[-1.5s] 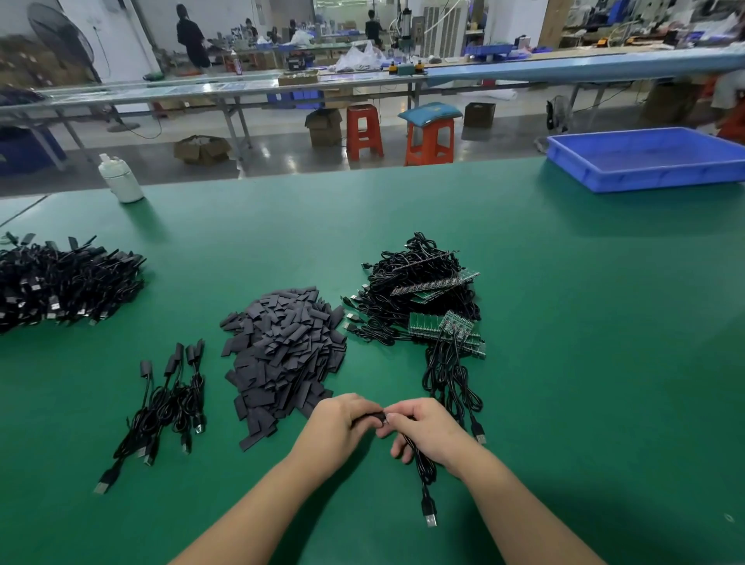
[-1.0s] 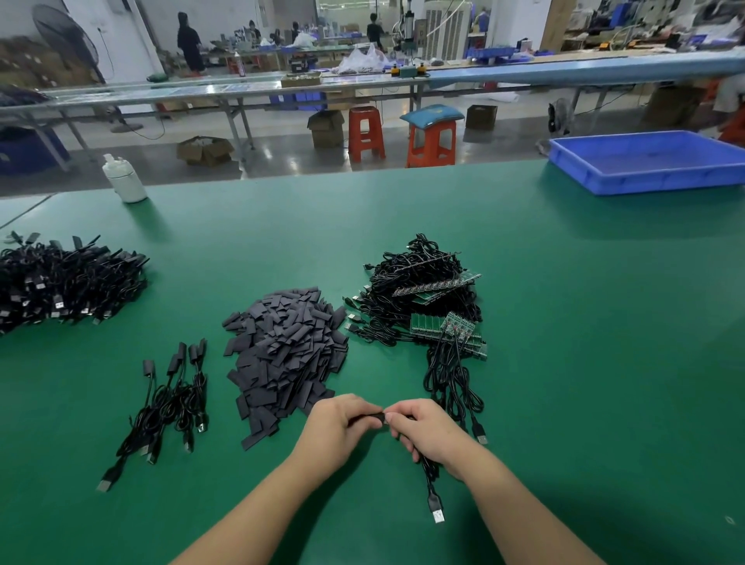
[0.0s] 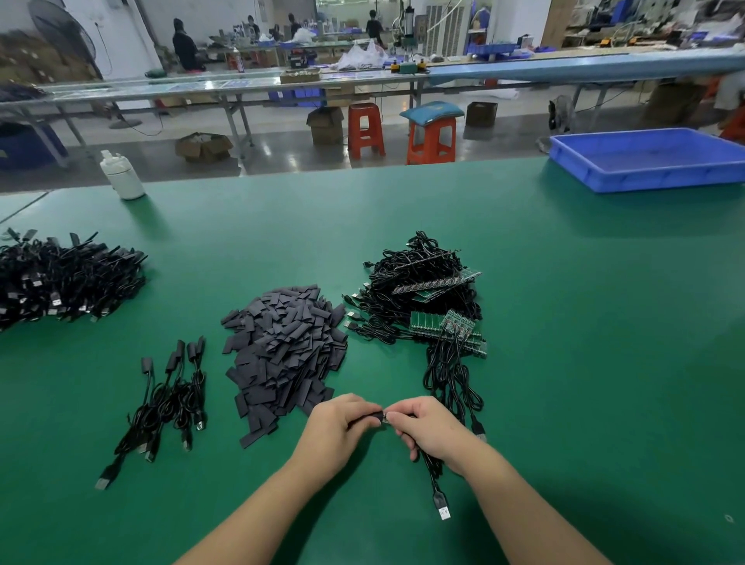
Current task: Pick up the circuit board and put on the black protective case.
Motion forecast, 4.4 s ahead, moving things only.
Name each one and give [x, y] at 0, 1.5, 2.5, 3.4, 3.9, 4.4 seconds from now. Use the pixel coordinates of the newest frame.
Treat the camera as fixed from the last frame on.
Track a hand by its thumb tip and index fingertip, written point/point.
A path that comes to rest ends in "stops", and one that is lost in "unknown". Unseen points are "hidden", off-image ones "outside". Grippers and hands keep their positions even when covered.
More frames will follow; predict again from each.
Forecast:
black USB cable with circuit board: [433, 467] [421, 468] [368, 396] hidden hidden hidden
black protective case: [374, 416] [385, 416] [370, 352] hidden hidden hidden
bunch of USB cables on joined circuit boards: [451, 372] [451, 372] [451, 372] [446, 398] [427, 398] [430, 401]
left hand: [379, 418]/[385, 407] [373, 426]/[382, 408] [364, 415]/[364, 404] [283, 354]/[284, 347] [409, 342]/[409, 354] [414, 341]/[418, 346]
right hand: [387, 415]/[378, 417] [397, 419]/[387, 400] [373, 362]/[377, 367] [454, 346]/[480, 341] [420, 343]/[418, 342] [417, 332]/[417, 333]

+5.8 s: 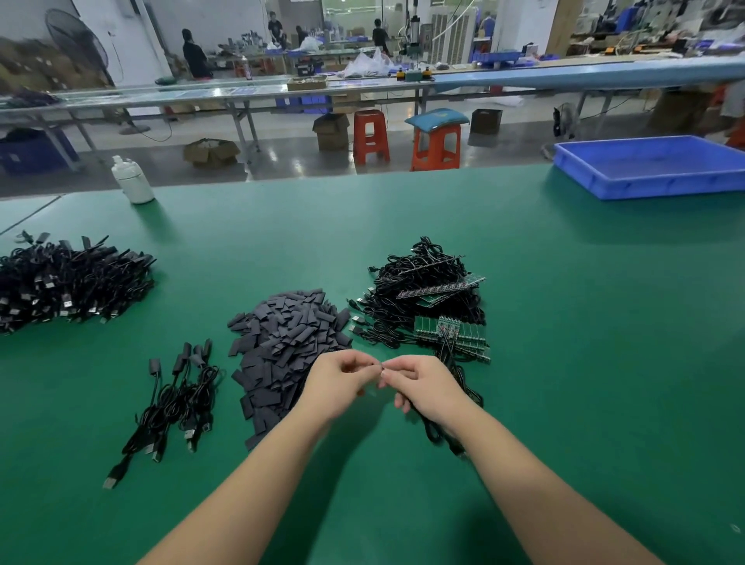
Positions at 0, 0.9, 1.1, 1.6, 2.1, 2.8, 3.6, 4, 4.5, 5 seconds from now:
black USB cable with circuit board: [434, 429] [434, 469] [435, 470] [436, 471] [437, 472] [439, 470] stops
black protective case: hidden hidden hidden [320, 394] [355, 382] [369, 412] [370, 415] [376, 421] [383, 419] [385, 425]
left hand: [379, 370]/[380, 371] [315, 405]/[323, 383] [320, 400]/[323, 390] [321, 394]/[329, 382] [353, 383]/[358, 378] [372, 413]/[374, 402] [371, 417]/[375, 405] [380, 423]/[386, 412] [389, 420]/[394, 413] [393, 430]/[397, 420]
right hand: [384, 374]/[378, 374] [394, 410]/[391, 412] [393, 411]/[389, 412] [393, 411]/[386, 407] [396, 410]/[387, 409] [394, 416]/[384, 413] [395, 418]/[384, 415] [393, 420]/[383, 420] [396, 420]/[385, 411] [398, 425]/[384, 414]

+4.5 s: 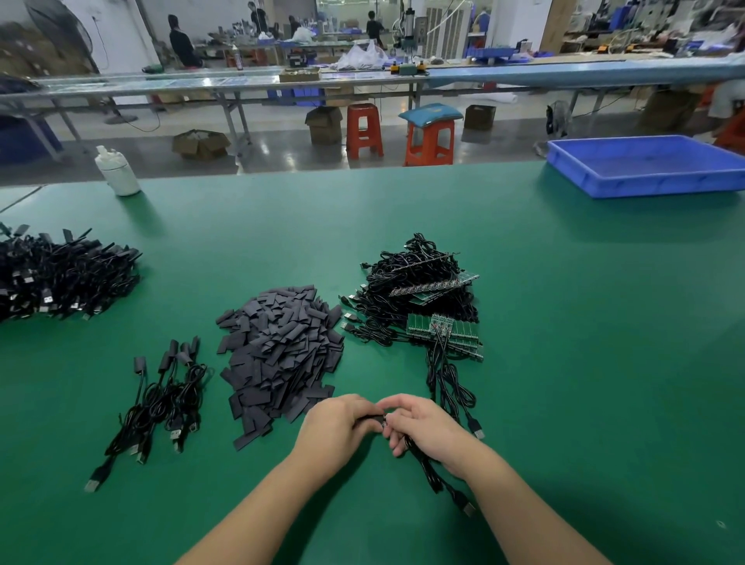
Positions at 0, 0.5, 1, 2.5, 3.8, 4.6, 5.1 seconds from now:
black USB cable with circuit board: [431, 471] [436, 472] [422, 466] [379, 416] [199, 395] stops
black protective case: [375, 418] [376, 424] [371, 411] [375, 348] hidden hidden hidden
bunch of USB cables on joined circuit boards: [445, 374] [445, 374] [445, 374] [445, 374] [433, 414] [427, 429] [417, 404]
left hand: [380, 419]/[386, 412] [384, 429]/[389, 419] [369, 406]/[377, 398] [379, 409]/[378, 392] [342, 386]/[352, 374] [406, 359]/[403, 364] [400, 334]/[398, 337]
right hand: [388, 419]/[376, 409] [389, 424]/[375, 413] [384, 415]/[375, 427] [367, 369]/[366, 365] [424, 391]/[435, 374] [409, 350]/[403, 348] [404, 326]/[400, 329]

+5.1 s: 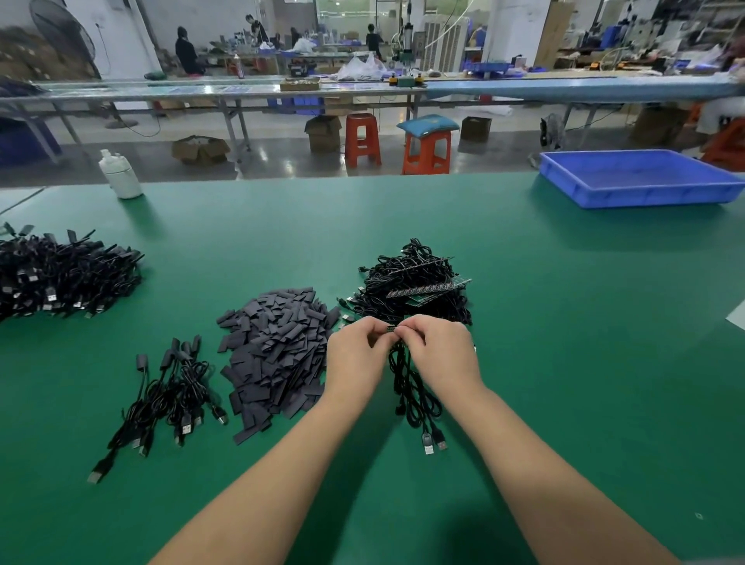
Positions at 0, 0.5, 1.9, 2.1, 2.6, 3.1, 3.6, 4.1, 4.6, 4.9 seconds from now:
black USB cable with circuit board: hidden hidden [375, 408] [394, 411] [424, 433] [433, 460] [440, 467] [443, 468] stops
black protective case: hidden hidden hidden hidden hidden [321, 390] [327, 387] [352, 385] [362, 399] [367, 402]
bunch of USB cables on joined circuit boards: [412, 391] [409, 387] [440, 371] stops
left hand: [396, 332]/[395, 335] [395, 325]/[398, 329] [378, 347]/[374, 351] [379, 346]/[381, 341] [359, 357]/[364, 355] [318, 392]/[320, 381] [328, 393]/[323, 389] [358, 385]/[362, 372] [363, 403]/[373, 390] [367, 408]/[378, 389]
right hand: [400, 325]/[396, 328] [404, 320]/[399, 321] [436, 330]/[429, 309] [396, 330]/[382, 337] [367, 374]/[364, 369] [386, 405]/[385, 394] [386, 409]/[383, 398] [389, 411]/[383, 401] stops

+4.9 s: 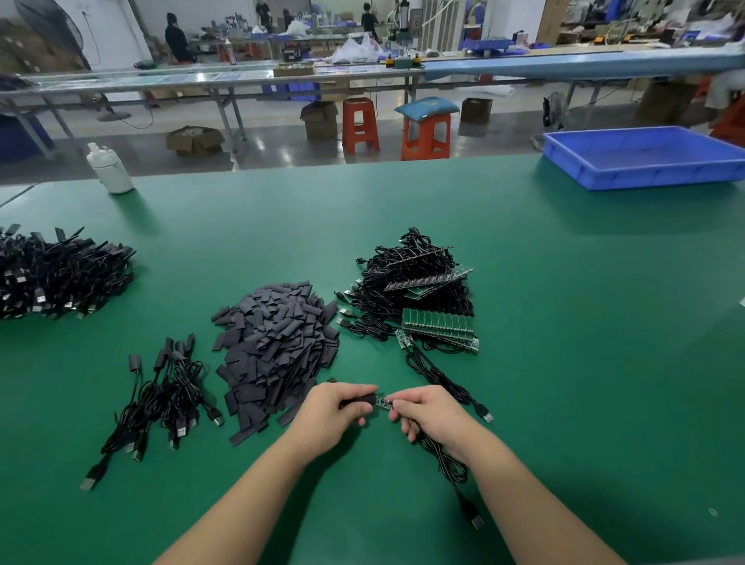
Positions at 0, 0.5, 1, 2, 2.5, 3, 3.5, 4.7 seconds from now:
black protective case: [365, 400] [368, 406] [376, 408] [380, 407] [386, 407] [383, 403] [382, 403] [378, 406]
left hand: [366, 406]/[377, 386] [371, 413]/[379, 393] [380, 411]/[390, 392] [378, 408]/[385, 403] [374, 409]/[383, 395] [371, 403]/[380, 394] [379, 405]/[380, 397] [373, 405]/[376, 403]
right hand: [394, 406]/[384, 400] [394, 408]/[384, 406] [393, 408]/[384, 402] [389, 412]/[379, 403] [392, 410]/[382, 393] [390, 402]/[382, 407] [390, 402]/[383, 412] [391, 409]/[385, 425]

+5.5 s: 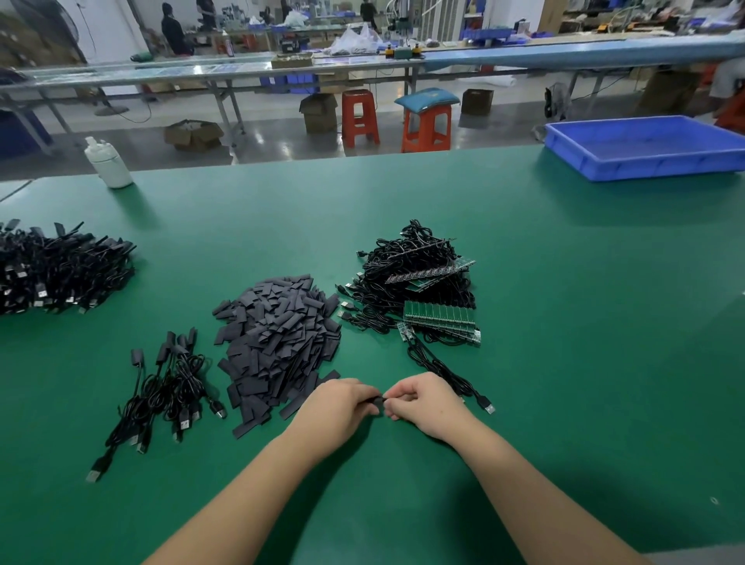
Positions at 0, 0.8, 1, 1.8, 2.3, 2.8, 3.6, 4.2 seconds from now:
black USB cable with circuit board: hidden [429, 431] [428, 436] [280, 397] [217, 392] [202, 387] stops
black protective case: [376, 402] [383, 399] [385, 381] [269, 352] hidden hidden hidden hidden
bunch of USB cables on joined circuit boards: [440, 367] [440, 367] [440, 367] [421, 352] [411, 391] [440, 406] [403, 384] [405, 377]
left hand: [379, 400]/[383, 392] [372, 405]/[384, 393] [370, 391]/[391, 359] [281, 358]/[283, 354] [213, 358]/[188, 339] [383, 377]/[381, 378] [391, 349]/[391, 352] [395, 340]/[391, 360]
right hand: [388, 403]/[383, 406] [391, 402]/[387, 404] [385, 394]/[381, 394] [417, 363]/[423, 343] [416, 384]/[427, 377] [392, 386]/[385, 384] [396, 354]/[390, 354] [404, 343]/[402, 335]

